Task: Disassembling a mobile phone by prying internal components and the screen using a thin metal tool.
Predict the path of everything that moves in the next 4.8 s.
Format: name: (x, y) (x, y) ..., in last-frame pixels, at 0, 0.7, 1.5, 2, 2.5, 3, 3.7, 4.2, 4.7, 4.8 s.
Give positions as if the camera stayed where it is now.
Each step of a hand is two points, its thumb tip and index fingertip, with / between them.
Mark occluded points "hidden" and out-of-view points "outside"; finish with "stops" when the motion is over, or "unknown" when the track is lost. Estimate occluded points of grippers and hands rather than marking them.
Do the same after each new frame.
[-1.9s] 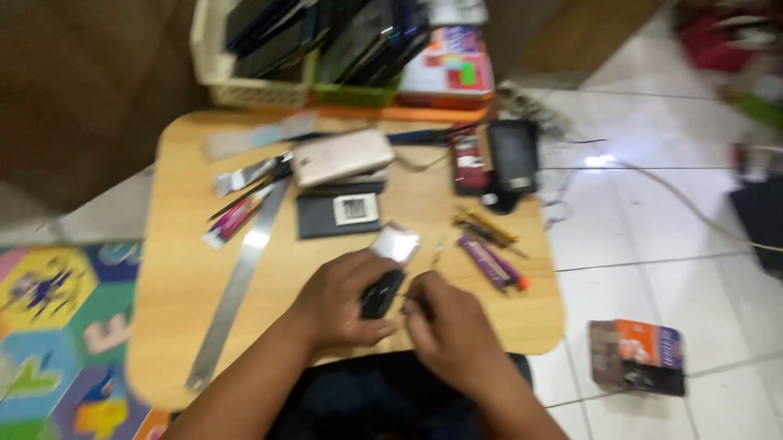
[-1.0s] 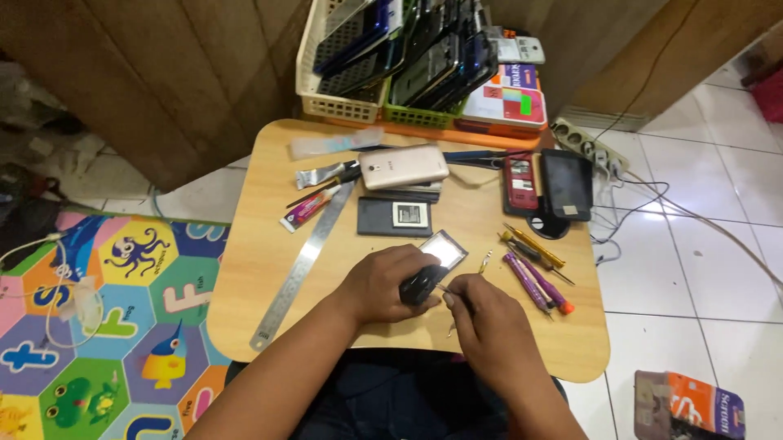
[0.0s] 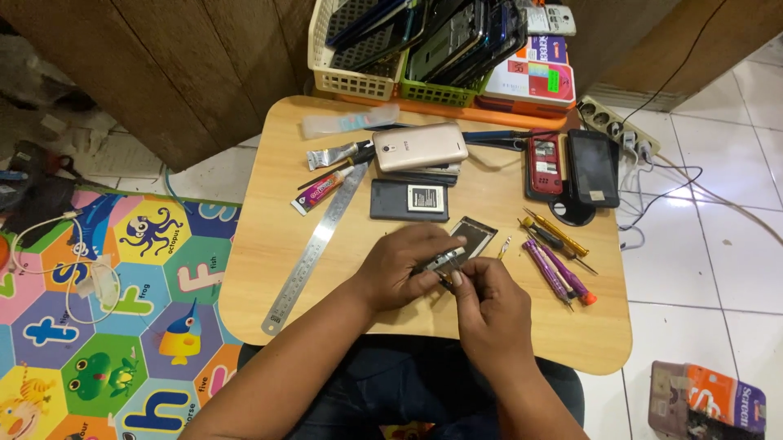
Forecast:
black phone body: (440, 262) (429, 248) (421, 244) (431, 253) (442, 267) stops
silver phone screen panel: (470, 238) (472, 241) (475, 248) (468, 248) (472, 252) stops
thin metal pry tool: (450, 274) (440, 256) (438, 262) (456, 257) (467, 267) (462, 268) (474, 273) (473, 276) (467, 276) (466, 274)
left hand: (437, 272)/(462, 241) (430, 253)/(436, 240) (417, 244)/(425, 239) (430, 255)/(437, 249) (444, 274)/(447, 264) (444, 269)/(444, 260) (449, 275)/(448, 267) stops
right hand: (459, 277)/(461, 279) (449, 261)/(449, 263) (446, 265)/(448, 264) (461, 267)/(466, 263) (479, 279)/(477, 276) (465, 272)/(468, 277) (482, 284)/(484, 285) (481, 286)/(483, 287) (472, 282)/(478, 285) (473, 275)/(475, 281)

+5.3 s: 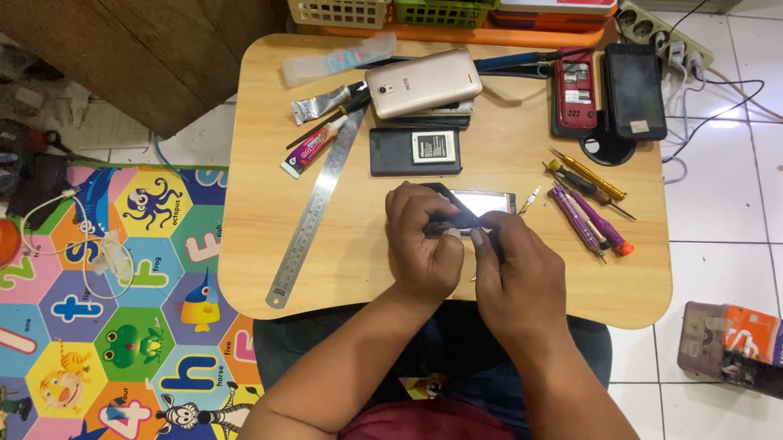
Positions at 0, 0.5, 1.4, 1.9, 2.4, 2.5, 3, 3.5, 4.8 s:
black phone body: (449, 211) (446, 208) (449, 209) (470, 214) (486, 223) stops
silver phone screen panel: (483, 208) (498, 211) (499, 205) (497, 197) (514, 188) stops
thin metal pry tool: (477, 229) (476, 237) (485, 237) (505, 216) (519, 222) (521, 227) (529, 223) (516, 244) (502, 243)
left hand: (448, 233)/(453, 219) (447, 243)/(450, 230) (458, 253)/(465, 229) (452, 252)/(478, 195) (492, 259)/(512, 216) (492, 269)/(515, 219) (496, 279)/(497, 214) (497, 269)/(502, 213) (501, 273)/(507, 214)
right hand: (484, 232)/(479, 223) (480, 245)/(480, 233) (501, 248)/(494, 233) (516, 221)/(507, 217) (525, 233)/(523, 220) (529, 239)/(524, 226) (533, 230)/(518, 229) (524, 258)/(524, 254) (505, 250)/(505, 248)

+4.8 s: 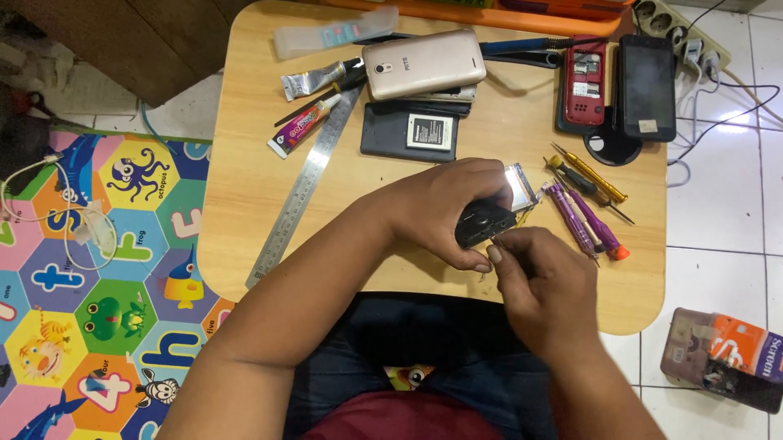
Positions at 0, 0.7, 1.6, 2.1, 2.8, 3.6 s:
black phone body: (483, 219) (483, 236) (487, 231) (480, 249) (484, 232) (443, 213)
silver phone screen panel: (514, 188) (514, 188) (514, 188) (514, 188) (514, 188) (500, 196)
thin metal pry tool: (493, 241) (500, 250) (491, 252) (488, 253) (494, 253) (506, 251)
left hand: (489, 272)/(501, 211) (483, 290)/(497, 227) (488, 286)/(503, 222) (481, 298)/(504, 220) (479, 298)/(502, 223) (430, 275)/(474, 240)
right hand: (496, 248)/(496, 246) (534, 254)/(529, 263) (506, 267)/(515, 269) (524, 261)/(493, 256) (503, 265)/(517, 270) (514, 264)/(510, 257)

